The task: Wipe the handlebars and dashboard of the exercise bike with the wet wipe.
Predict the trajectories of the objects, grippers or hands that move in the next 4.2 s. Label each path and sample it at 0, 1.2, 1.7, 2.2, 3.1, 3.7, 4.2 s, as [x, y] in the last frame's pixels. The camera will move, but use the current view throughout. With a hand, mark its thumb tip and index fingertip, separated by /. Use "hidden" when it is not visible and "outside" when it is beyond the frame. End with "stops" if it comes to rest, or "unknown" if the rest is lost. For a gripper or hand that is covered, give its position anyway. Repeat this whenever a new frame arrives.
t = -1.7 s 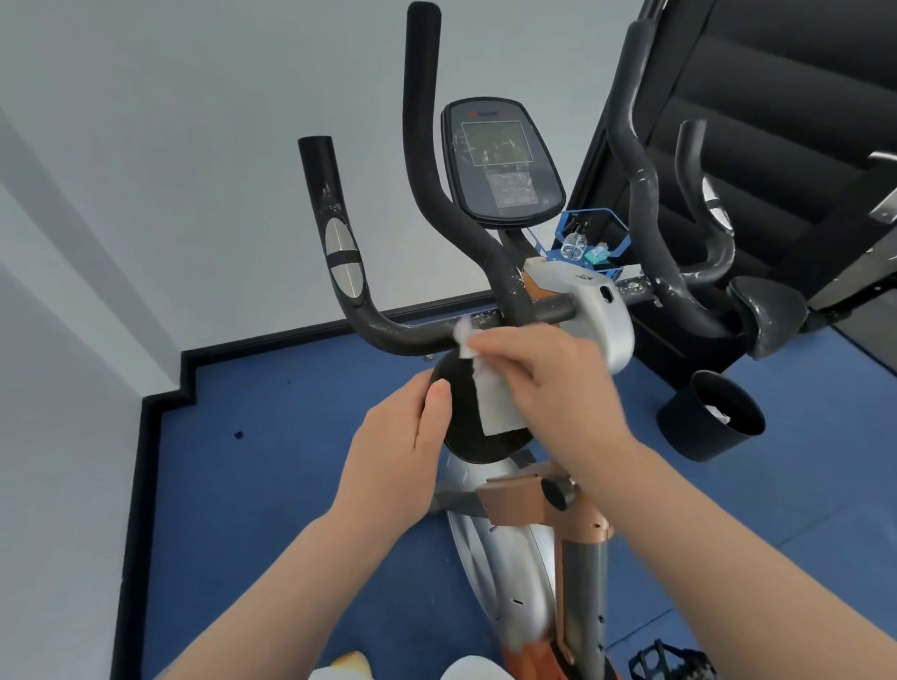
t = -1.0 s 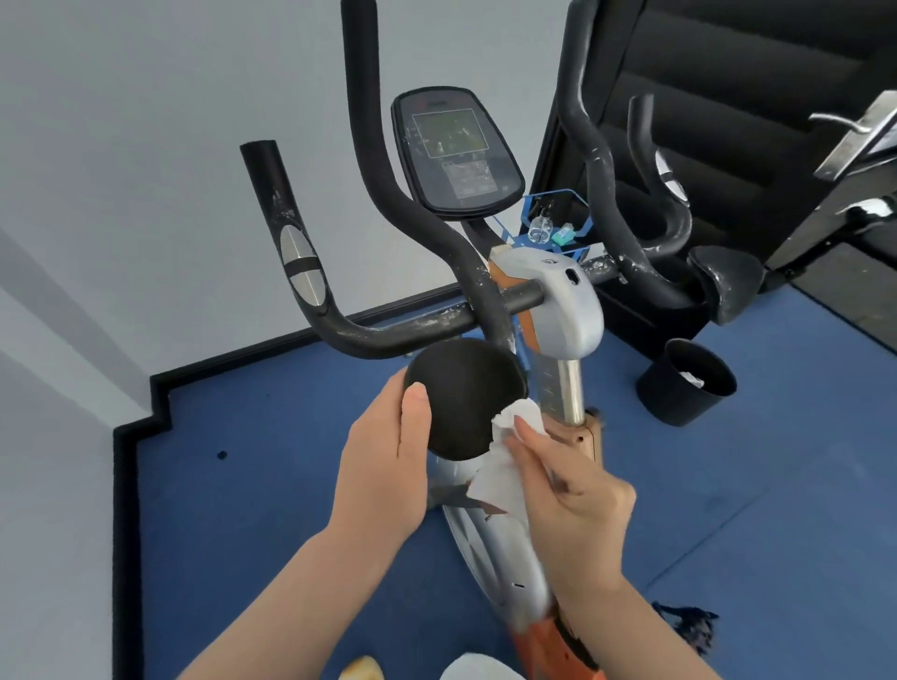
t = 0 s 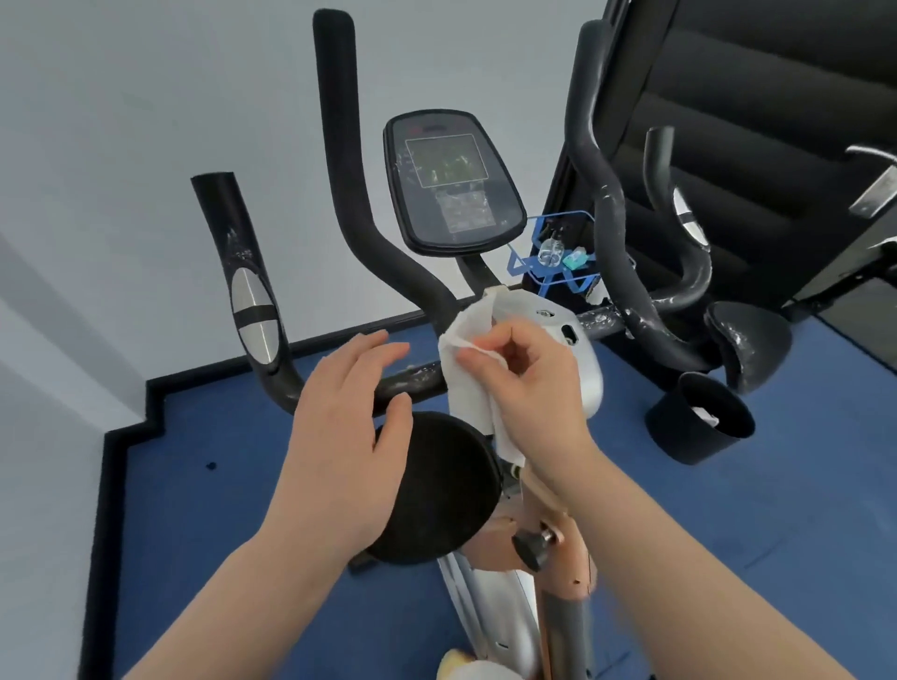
white wet wipe: [469, 372] [451, 337] [424, 308] [450, 346] [499, 357] [435, 323] [461, 352]
left hand: [405, 392]/[413, 335] [419, 368]/[430, 336] [417, 368]/[428, 330] [409, 368]/[422, 336] stops
right hand: [462, 350]/[475, 357] [458, 318]/[453, 320] [433, 305]/[430, 292] [455, 336]/[456, 322] [483, 315]/[495, 309] [421, 336]/[430, 331] [441, 366]/[441, 358]

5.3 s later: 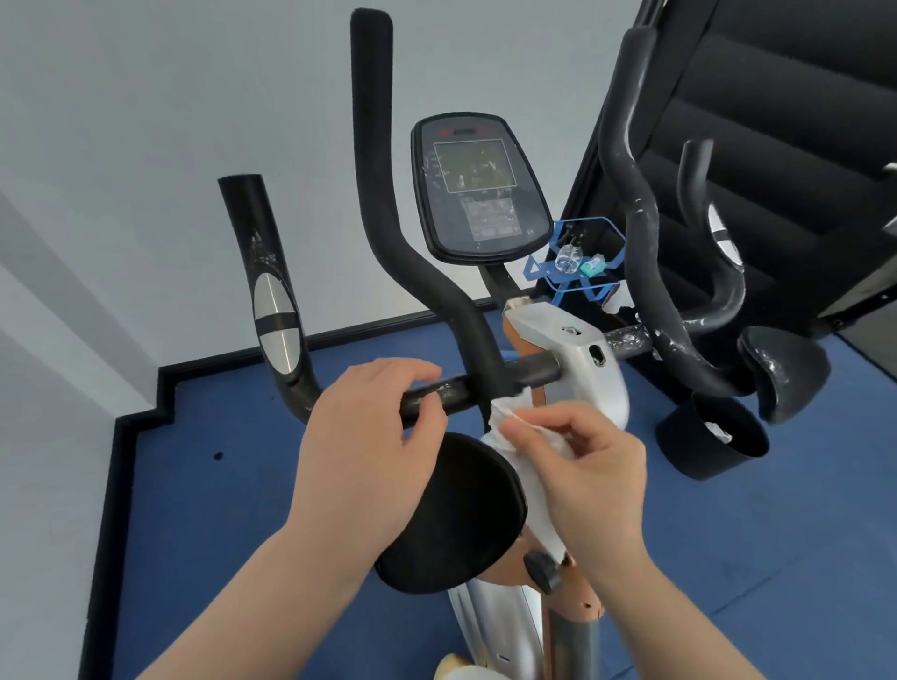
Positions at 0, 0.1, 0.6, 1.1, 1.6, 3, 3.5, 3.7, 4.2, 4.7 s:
white wet wipe: [520, 457] [491, 393] [481, 345] [456, 302] [416, 277] [423, 274] [402, 224] [400, 127] [403, 104] [377, 107]
left hand: [435, 393]/[451, 361] [436, 391]/[449, 360] [419, 384]/[425, 346] [378, 337]/[386, 300] [266, 219]/[260, 157] [293, 221]/[268, 157] [288, 220]/[267, 160] [284, 212]/[268, 158] stops
right hand: [504, 422]/[511, 420] [487, 361]/[495, 361] [480, 364]/[477, 342] [450, 303]/[456, 303] [407, 279]/[411, 276] [408, 274]/[414, 272] [372, 210]/[371, 212] [379, 82]/[374, 71] [414, 37]/[398, 50] [401, 47]/[402, 96]

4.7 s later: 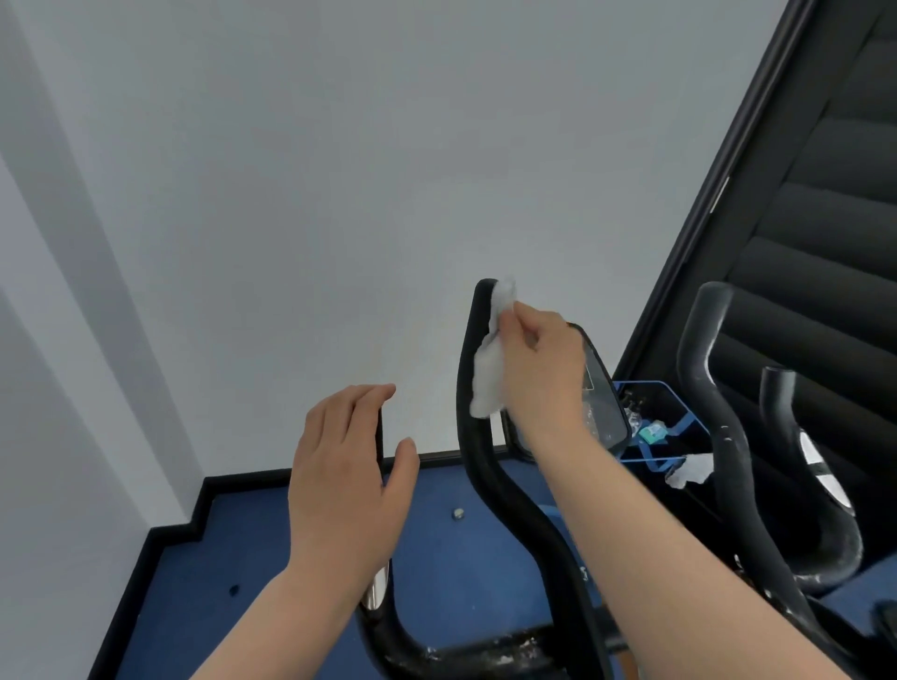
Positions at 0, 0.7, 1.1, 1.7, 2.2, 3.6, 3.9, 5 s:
white wet wipe: [491, 353] [452, 344] [466, 469] [588, 619] [611, 589] [509, 670] [474, 665] outside
left hand: [401, 440]/[391, 391] [396, 441]/[390, 389] [409, 450]/[386, 387] [575, 633]/[557, 543] [560, 649]/[524, 570] outside/[434, 616] outside/[420, 615] [341, 607]/[352, 524]
right hand: [516, 309]/[515, 351] [474, 366]/[467, 361] [469, 478]/[458, 478] [576, 651]/[559, 643] [597, 628]/[590, 615] outside/[532, 666] [489, 678]/[484, 661] outside/[435, 660]

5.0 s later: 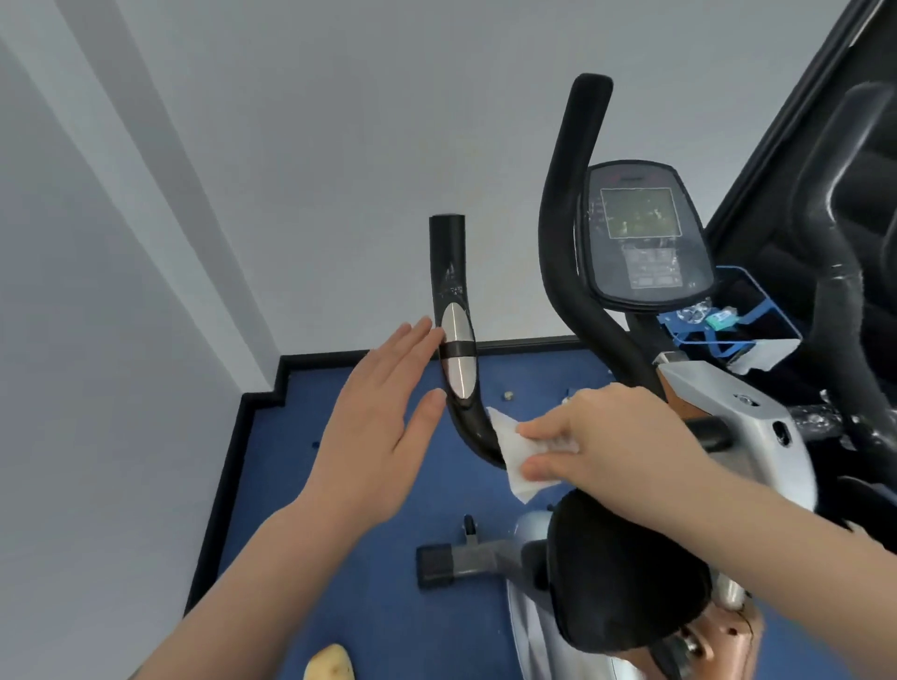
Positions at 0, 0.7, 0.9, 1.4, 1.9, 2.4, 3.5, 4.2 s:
white wet wipe: [521, 453] [457, 389] [457, 398] [445, 280] [449, 297] [488, 360] [431, 237] [448, 291]
left hand: [439, 388]/[442, 326] [436, 351]/[455, 298] [429, 349]/[441, 293] [429, 357]/[428, 288] [435, 380]/[433, 310] [437, 384]/[435, 322] [430, 391]/[434, 324] [427, 388]/[438, 330]
right hand: [512, 461]/[518, 442] [451, 379]/[488, 431] [456, 389]/[492, 431] [442, 271]/[458, 316] [441, 298]/[431, 306] [462, 327]/[445, 343] [450, 259]/[422, 235] [448, 295]/[432, 276]

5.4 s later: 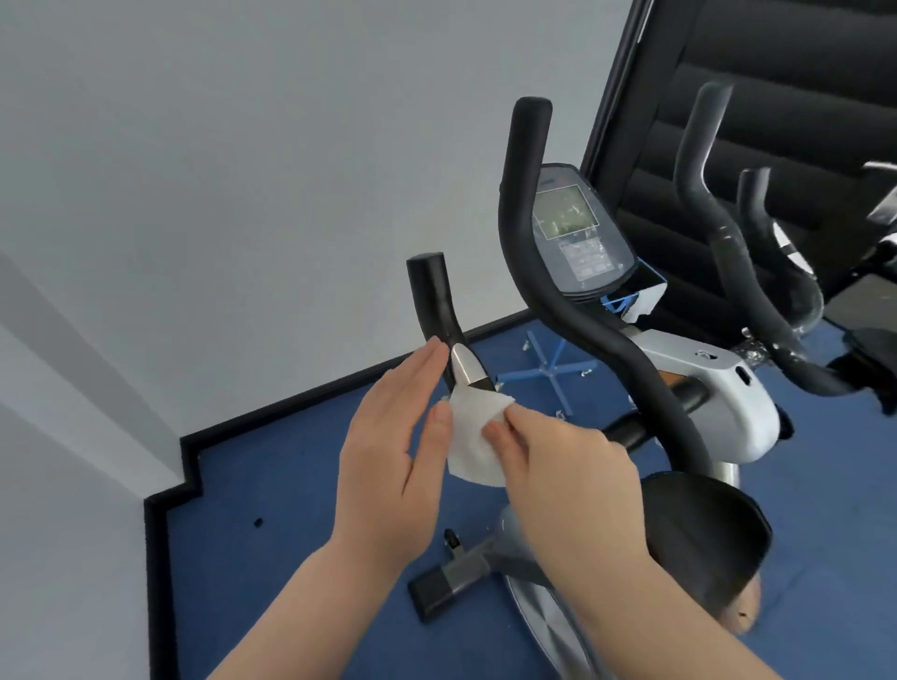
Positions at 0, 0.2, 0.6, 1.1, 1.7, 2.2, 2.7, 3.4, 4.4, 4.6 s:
white wet wipe: [475, 433] [459, 390] [488, 409] [603, 447] [583, 472] [491, 402] [424, 283] [492, 396] outside outside
left hand: [438, 400]/[444, 340] [434, 401]/[451, 353] [469, 415]/[480, 365] [517, 425]/[513, 370] [513, 437]/[485, 376] [482, 421]/[463, 364] [468, 407]/[446, 347] [444, 468]/[405, 413] outside outside
right hand: [494, 411]/[509, 449] [449, 392]/[479, 334] [464, 421]/[512, 446] [621, 434]/[577, 430] [602, 441]/[579, 444] [472, 396]/[521, 430] [421, 274]/[415, 269] [491, 380]/[494, 395] outside outside

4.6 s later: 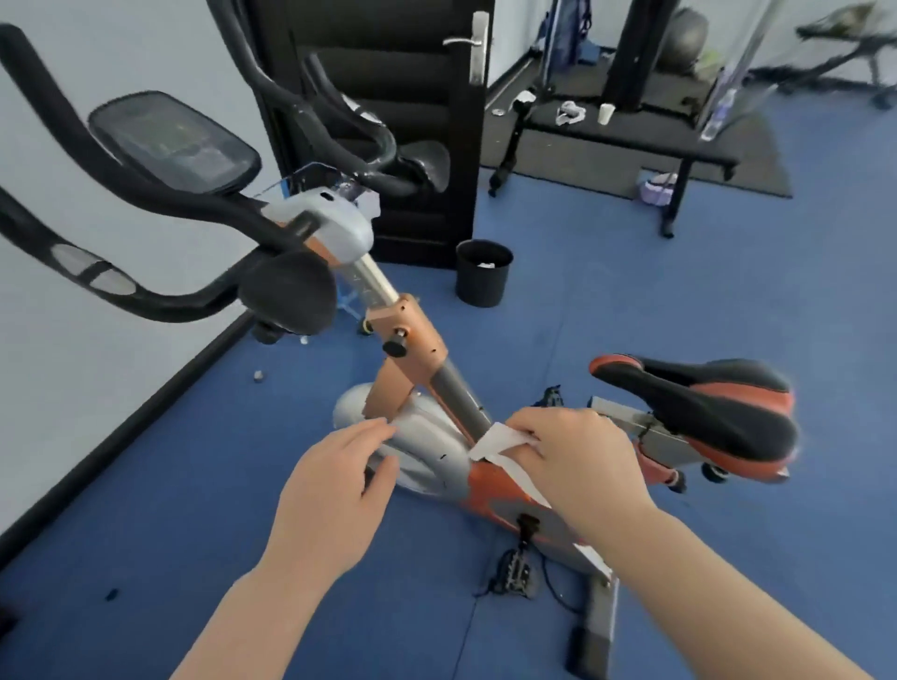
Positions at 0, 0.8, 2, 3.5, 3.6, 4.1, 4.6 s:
white wet wipe: [503, 450] outside [820, 185] [500, 124] [489, 130] [409, 104] [421, 146]
left hand: [392, 454]/[399, 421] outside [780, 195]/[755, 190] [525, 149]/[513, 152] [519, 161]/[507, 164] [463, 175]/[448, 179] [446, 140]/[431, 146]
right hand: [513, 429]/[513, 435] outside [823, 172]/[818, 177] [493, 115]/[493, 120] [482, 122]/[482, 128] [406, 99]/[402, 94] [435, 148]/[434, 159]

